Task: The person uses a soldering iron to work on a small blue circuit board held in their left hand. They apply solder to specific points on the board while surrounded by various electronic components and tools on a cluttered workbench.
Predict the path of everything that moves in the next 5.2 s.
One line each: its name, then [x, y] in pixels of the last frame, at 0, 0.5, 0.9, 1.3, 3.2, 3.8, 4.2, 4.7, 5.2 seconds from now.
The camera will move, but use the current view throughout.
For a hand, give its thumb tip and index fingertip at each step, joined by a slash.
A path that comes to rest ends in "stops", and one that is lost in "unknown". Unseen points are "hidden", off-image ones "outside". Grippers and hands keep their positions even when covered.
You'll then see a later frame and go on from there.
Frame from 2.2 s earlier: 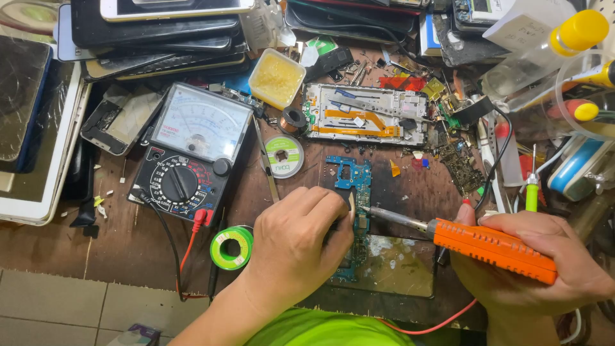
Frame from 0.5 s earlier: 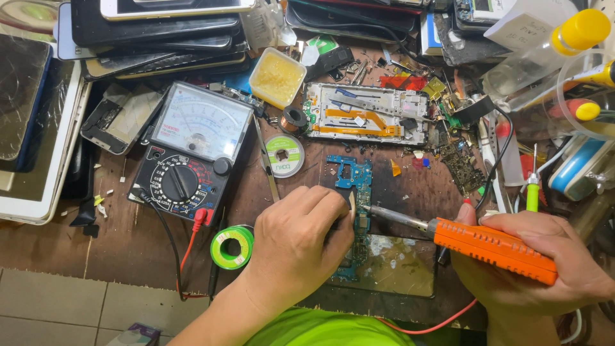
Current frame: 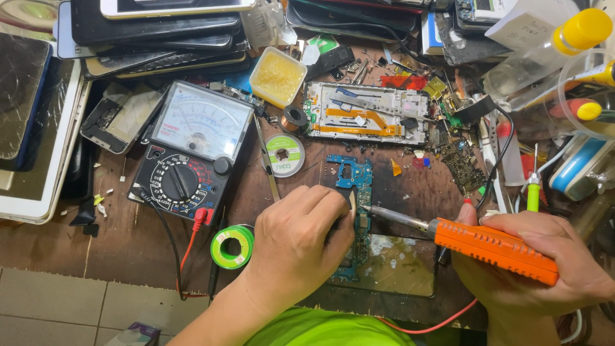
orange-handled soldering iron: [467, 239] [467, 240] [468, 239] [473, 240] [478, 234] [477, 233] [476, 230] [475, 230] [482, 229]
left hand: [346, 211]/[329, 224] [346, 211]/[329, 223] [347, 212]/[330, 224] [347, 210]/[330, 222] [349, 203]/[339, 213] stops
right hand: [465, 199]/[502, 281] [462, 206]/[498, 271] [469, 202]/[501, 267] [477, 196]/[495, 263] [525, 199]/[506, 242] [490, 186]/[514, 235] [468, 193]/[533, 222] [467, 195]/[526, 220] [478, 187]/[494, 227]

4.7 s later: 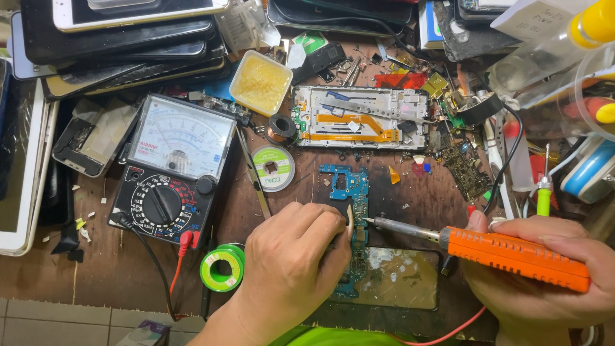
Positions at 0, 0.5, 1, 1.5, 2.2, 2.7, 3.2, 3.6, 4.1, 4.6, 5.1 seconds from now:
right hand: [473, 209]/[539, 240] [485, 201]/[503, 246] [489, 202]/[532, 260] [468, 210]/[557, 248] [466, 207]/[549, 246] [486, 214]/[529, 243] [532, 218]/[508, 248] [489, 195]/[510, 251] [473, 199]/[525, 250] [525, 211]/[532, 228] [478, 199]/[511, 255]

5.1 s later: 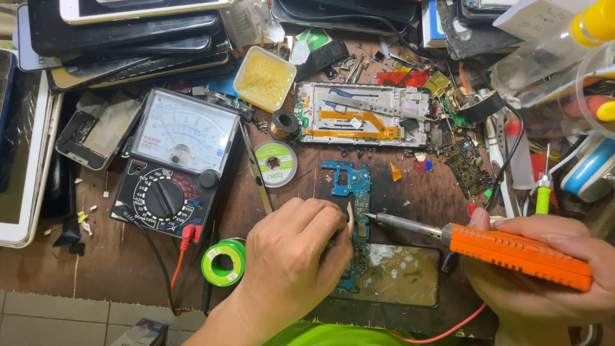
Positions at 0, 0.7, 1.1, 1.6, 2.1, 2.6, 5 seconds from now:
right hand: [478, 198]/[511, 254] [476, 206]/[542, 240] [490, 200]/[525, 249] [484, 197]/[513, 236] [483, 202]/[523, 236] [497, 231]/[497, 217] [523, 215]/[523, 244]

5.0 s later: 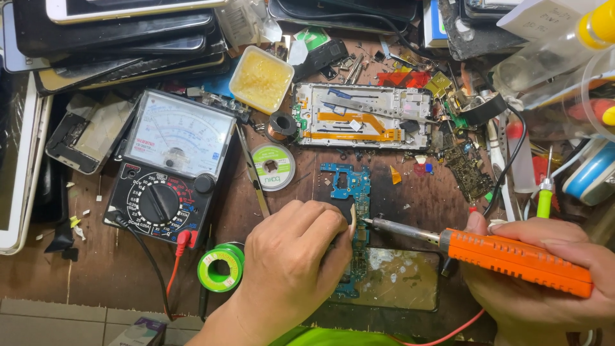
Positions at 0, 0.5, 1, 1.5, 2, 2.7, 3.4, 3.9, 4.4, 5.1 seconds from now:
right hand: [526, 222]/[526, 252] [472, 209]/[554, 245] [471, 208]/[554, 244] [472, 209]/[555, 242] [473, 209]/[554, 242] [474, 209]/[551, 243] [473, 208]/[547, 245] [472, 209]/[555, 245] [478, 207]/[559, 245] [476, 210]/[569, 244]

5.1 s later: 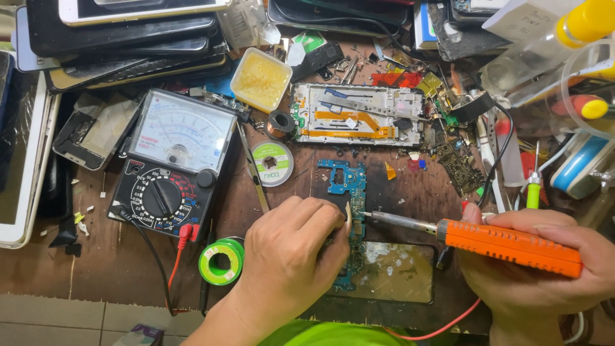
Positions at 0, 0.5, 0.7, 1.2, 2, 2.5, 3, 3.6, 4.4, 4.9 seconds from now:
thin metal tweezers: [349, 213] [351, 219] [353, 223] stops
left hand: [339, 220]/[328, 235] [341, 225]/[329, 240] [345, 229]/[332, 244] stops
right hand: [466, 202]/[552, 231] [469, 202]/[513, 230] [472, 209]/[494, 230] [467, 210]/[512, 230] [465, 210]/[526, 229] [469, 211]/[562, 237] [466, 211]/[541, 229] [468, 209]/[504, 234] [474, 208]/[564, 239] [468, 212]/[551, 235]

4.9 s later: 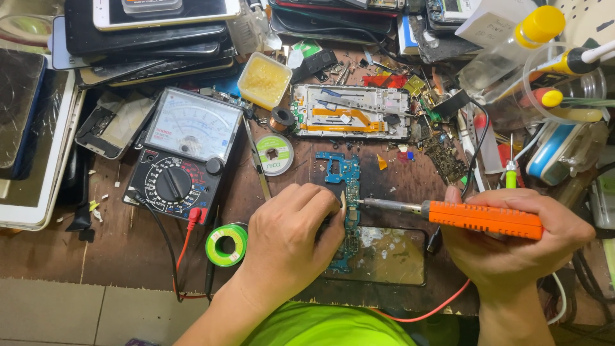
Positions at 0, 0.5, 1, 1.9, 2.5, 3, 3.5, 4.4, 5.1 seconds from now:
orange-handled soldering iron: [456, 214] [461, 213] [466, 209] [467, 204] [461, 221] [459, 211] stops
thin metal tweezers: [343, 201] [343, 200] [343, 194] [343, 177] stops
left hand: [337, 207]/[323, 220] [336, 206]/[322, 219] [335, 198]/[327, 207] [332, 182]/[335, 185] [337, 179]/[335, 184] [339, 181]/[332, 188] stops
right hand: [448, 188]/[516, 200] [450, 183]/[525, 201] [455, 179]/[533, 201] [448, 174]/[533, 196] [468, 206]/[456, 191] [458, 175]/[491, 197] [447, 176]/[520, 195] [446, 174]/[518, 195] [449, 173]/[503, 197]

